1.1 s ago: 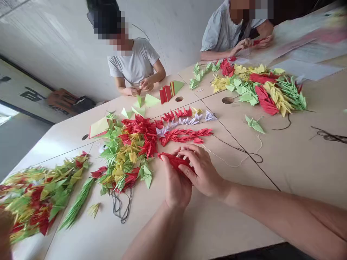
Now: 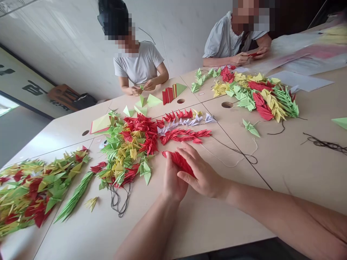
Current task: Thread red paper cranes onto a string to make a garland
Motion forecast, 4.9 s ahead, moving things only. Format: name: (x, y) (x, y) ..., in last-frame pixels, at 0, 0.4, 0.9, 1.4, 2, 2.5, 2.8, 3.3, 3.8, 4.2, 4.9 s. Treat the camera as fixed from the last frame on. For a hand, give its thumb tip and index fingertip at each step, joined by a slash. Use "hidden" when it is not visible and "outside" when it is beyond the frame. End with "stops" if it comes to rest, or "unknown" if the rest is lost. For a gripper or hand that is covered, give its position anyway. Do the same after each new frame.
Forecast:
bunched red paper crane garland: (181, 163) (177, 158) (184, 148) (201, 161) (265, 94) (258, 89) (259, 92) (263, 107) stops
left hand: (169, 152)/(182, 150) (170, 152)/(187, 149) (171, 151)/(187, 141) (164, 148)/(175, 141) (167, 148)/(178, 142) (168, 148)/(178, 142) (168, 148)/(179, 142) (185, 156)/(184, 148) (132, 138)/(131, 135) (145, 130)/(141, 125) (139, 130)/(135, 131)
right hand: (178, 171)/(175, 149) (181, 164)/(171, 150) (187, 152)/(179, 139) (192, 139)/(187, 138) (268, 81)/(266, 76) (245, 100)/(254, 88) (243, 99)/(252, 91) (187, 174)/(179, 154) (189, 185)/(180, 170) stops

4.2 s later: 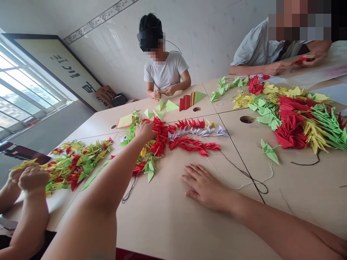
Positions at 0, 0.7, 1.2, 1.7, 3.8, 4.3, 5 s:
red paper crane garland with black string: hidden hidden hidden (141, 134) (194, 192) (187, 196) (202, 191)
left hand: (157, 132)/(155, 127) (152, 131)/(149, 131) (150, 138)/(153, 140) (141, 126)/(141, 127) (145, 161)/(140, 160) (159, 194)/(158, 171) (186, 173)/(184, 176)

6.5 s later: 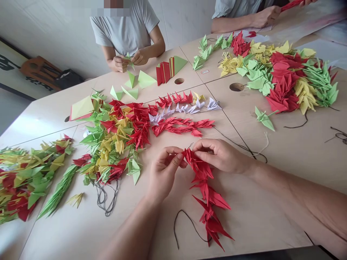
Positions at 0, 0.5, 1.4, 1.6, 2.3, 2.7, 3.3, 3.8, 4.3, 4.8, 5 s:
left hand: (182, 154)/(182, 154) (189, 157)/(182, 156) (194, 164)/(190, 160) (196, 165)/(189, 163) (194, 164)/(189, 160) (197, 165)/(190, 164) (195, 164)/(192, 163) (194, 163)/(191, 162) (196, 164)/(190, 163) (194, 161)/(187, 160) (193, 160)/(186, 159)
right hand: (195, 153)/(191, 157) (191, 157)/(194, 159) (193, 163)/(197, 162) (192, 164)/(195, 162) (192, 165)/(196, 162) (193, 166)/(196, 163) (192, 162)/(197, 161) (191, 162)/(196, 162) (192, 162)/(197, 162) (191, 159)/(198, 161) (191, 158)/(198, 159)

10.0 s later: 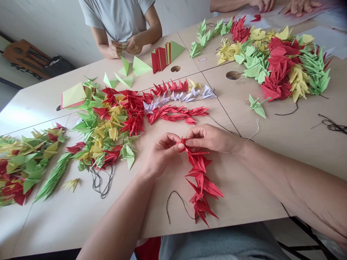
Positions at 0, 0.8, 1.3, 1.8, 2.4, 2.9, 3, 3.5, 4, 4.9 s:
red paper crane garland with black string: (201, 178) (201, 178) (201, 178) (201, 178) (199, 176) (196, 173) (195, 173) (195, 175) (192, 173) (191, 177)
left hand: (184, 145)/(180, 143) (185, 146)/(179, 145) (186, 148)/(180, 140) (187, 149)/(180, 143) (179, 142)/(174, 138) (174, 135)/(167, 132) (172, 135)/(167, 134) (185, 143)/(178, 140) (181, 142)/(177, 138) (184, 143)/(179, 146)
right hand: (182, 144)/(189, 146) (183, 146)/(189, 147) (183, 143)/(188, 144) (184, 149)/(189, 146) (185, 138)/(182, 133) (185, 137)/(185, 132) (184, 135)/(185, 131) (184, 137)/(186, 134) (185, 138)/(185, 137) (182, 143)/(187, 144)

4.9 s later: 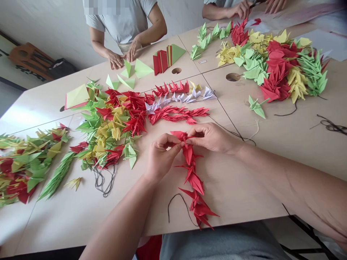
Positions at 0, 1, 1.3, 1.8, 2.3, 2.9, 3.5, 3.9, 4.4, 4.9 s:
left hand: (185, 142)/(180, 145) (181, 143)/(182, 140) (186, 143)/(181, 139) (186, 141)/(177, 140) (180, 139)/(175, 138) (176, 137)/(173, 140) (178, 148)/(182, 146) (176, 146)/(183, 145) (183, 148)/(182, 147) (183, 150)/(182, 149)
right hand: (183, 142)/(188, 144) (184, 142)/(185, 144) (184, 141)/(185, 142) (182, 140)/(186, 141) (185, 136)/(186, 138) (190, 131)/(186, 130) (190, 143)/(185, 147) (192, 141)/(181, 145) (187, 146)/(183, 145) (188, 146)/(184, 146)

